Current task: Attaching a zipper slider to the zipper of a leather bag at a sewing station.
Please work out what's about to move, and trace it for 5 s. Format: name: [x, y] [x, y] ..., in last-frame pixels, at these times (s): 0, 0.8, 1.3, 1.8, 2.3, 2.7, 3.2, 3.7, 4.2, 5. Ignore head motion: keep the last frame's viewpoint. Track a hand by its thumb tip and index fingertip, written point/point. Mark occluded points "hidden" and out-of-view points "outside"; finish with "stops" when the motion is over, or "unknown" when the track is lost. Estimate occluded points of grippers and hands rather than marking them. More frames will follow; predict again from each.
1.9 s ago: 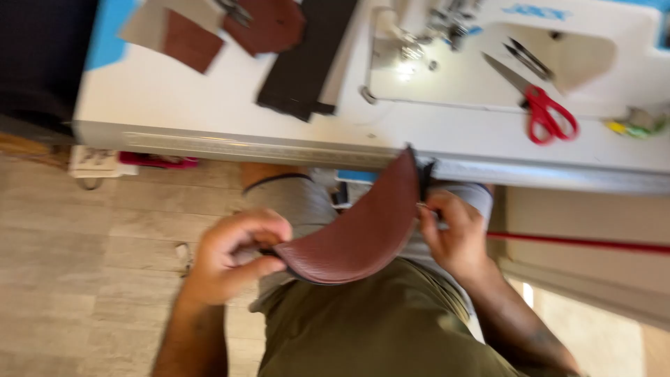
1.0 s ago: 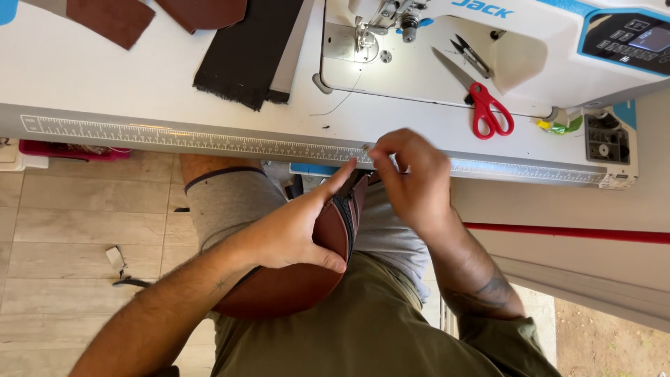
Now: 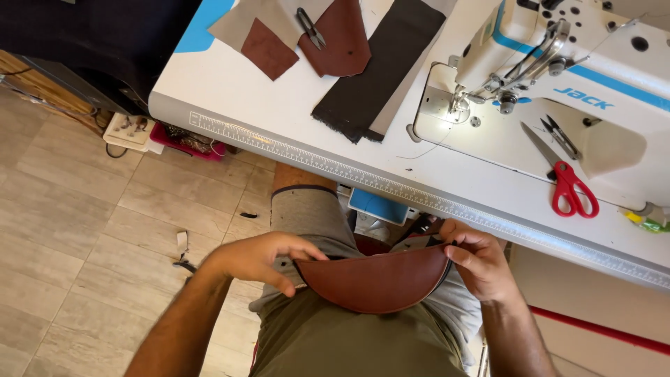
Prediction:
brown leather bag with black lining: [373, 279] [303, 249] [326, 295] [322, 255] [310, 233] [252, 241] [268, 261] [284, 238] [292, 239] [296, 240]
left hand: [295, 298]/[328, 260] [357, 229]/[379, 204] [375, 281]/[382, 249] [365, 341]/[374, 330] [284, 266]/[313, 266] [337, 286]/[325, 294] [373, 295]/[364, 297] [388, 271]/[391, 271] [386, 263]/[389, 265] [381, 268]/[367, 258]
right hand: [444, 250]/[451, 256] [394, 264]/[381, 256] [401, 259]/[405, 248] [407, 264]/[397, 257] [406, 255]/[399, 262] [391, 262]/[382, 255] [404, 267]/[399, 266] [417, 256]/[419, 245] [402, 260]/[407, 255] [396, 261]/[399, 257]

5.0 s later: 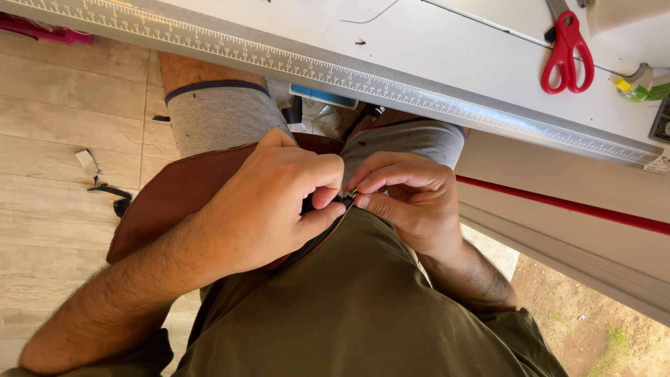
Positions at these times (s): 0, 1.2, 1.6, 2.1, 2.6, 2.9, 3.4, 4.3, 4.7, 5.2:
brown leather bag with black lining: [199, 194] [197, 198] [197, 196] [199, 199] [200, 197] [191, 202] stops
metal zipper slider: [352, 195] [349, 201] [347, 205] [346, 210] [343, 215] [343, 218] [352, 213] [341, 221] stops
left hand: [336, 207]/[314, 205] [335, 210]/[312, 210] [332, 208]/[312, 211] [337, 214]/[354, 197] [341, 214]/[353, 207] [341, 219]/[349, 215] [325, 194]/[345, 190] [335, 208]/[351, 208] [338, 207]/[345, 208] [334, 205]/[341, 209]
right hand: [356, 201]/[360, 195] [351, 201]/[358, 203] [351, 199]/[354, 206] [353, 215]/[355, 198] [348, 212]/[350, 210] [349, 212]/[352, 212] [356, 214]/[357, 211] [344, 213]/[347, 212] [343, 210]/[344, 210] [344, 211]/[345, 206]

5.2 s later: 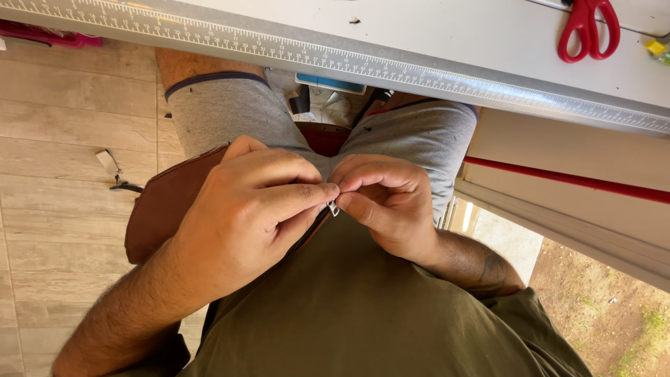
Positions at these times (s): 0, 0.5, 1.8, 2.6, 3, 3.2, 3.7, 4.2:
brown leather bag with black lining: [176, 195] [176, 197] [274, 199] [267, 198] [185, 196] [182, 196] stops
metal zipper slider: [333, 207] [332, 204] [333, 196] [332, 194] [321, 206] [318, 208] [313, 219] [314, 217]
left hand: [328, 193]/[334, 197] [324, 190]/[334, 194] [313, 208]/[295, 200] [313, 192]/[301, 181] [307, 206]/[296, 178] [310, 209]/[297, 185] [295, 215]/[291, 197] [300, 219]/[291, 199]
right hand: [339, 198]/[340, 194] [340, 194]/[341, 189] [338, 192]/[340, 185] [338, 189]/[338, 182] [325, 199]/[322, 191] [323, 202]/[321, 193] [316, 209]/[310, 204] [315, 209]/[311, 203]

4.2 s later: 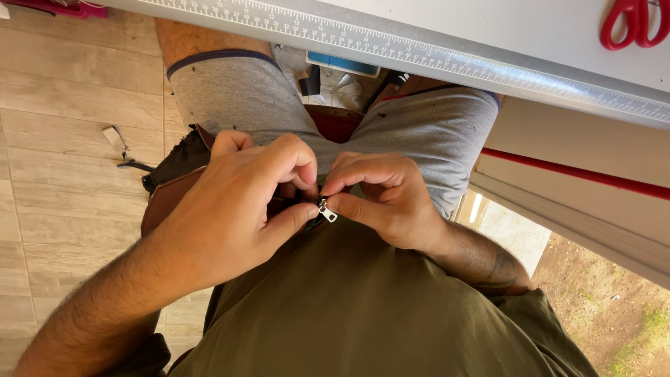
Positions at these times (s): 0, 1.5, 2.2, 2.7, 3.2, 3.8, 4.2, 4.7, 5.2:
left hand: [311, 210]/[303, 190] [312, 223]/[303, 196] [308, 210]/[305, 188] [304, 199]/[296, 198] [311, 215]/[315, 169] [301, 195]/[312, 153] [308, 199]/[318, 168] [308, 197]/[309, 176] [310, 210]/[312, 170]

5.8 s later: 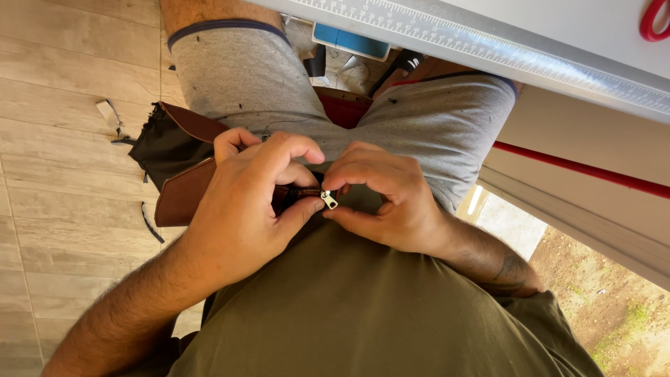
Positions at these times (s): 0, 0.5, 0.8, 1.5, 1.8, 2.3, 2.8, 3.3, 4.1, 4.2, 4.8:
left hand: [320, 197]/[318, 164] [321, 201]/[317, 165] [326, 205]/[318, 163] [308, 188]/[313, 190] [311, 188]/[309, 197] [310, 179]/[318, 197] [318, 192]/[306, 199] [320, 197]/[319, 204] [320, 203]/[296, 214] [319, 206]/[292, 220] [315, 197]/[300, 211]
right hand: [320, 209]/[326, 190] [330, 197]/[331, 199] [328, 193]/[331, 196] [334, 191]/[338, 190] [336, 193]/[337, 193] [335, 193]/[338, 194] [334, 191]/[335, 194] [335, 189]/[337, 194] [331, 195]/[329, 202] stops

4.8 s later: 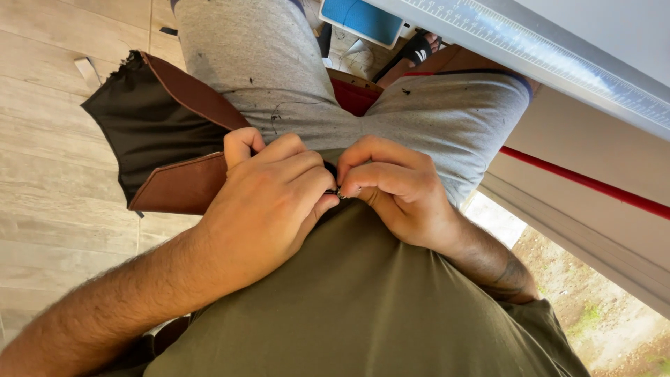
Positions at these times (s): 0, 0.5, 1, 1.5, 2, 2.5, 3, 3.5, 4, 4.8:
brown leather bag with black lining: [194, 150] [199, 153] [196, 154] [195, 157] [192, 151] [192, 146] [187, 141] [199, 126] hidden outside
metal zipper slider: [341, 194] [340, 193] [341, 191] [340, 187] [340, 188] [340, 190] [333, 189] [385, 164] [435, 66] outside
left hand: [333, 188]/[315, 202] [320, 201]/[323, 200] [324, 186]/[323, 184] [325, 182]/[318, 198] [333, 193]/[327, 203] [332, 192]/[321, 200] [335, 195]/[317, 196] [373, 156]/[351, 166] outside outside
right hand: [352, 184]/[347, 193] [351, 185]/[345, 194] [352, 183]/[349, 192] [350, 177]/[347, 190] [353, 179]/[346, 190] [349, 179]/[343, 191] [345, 180]/[338, 193] [411, 148]/[392, 167] unknown

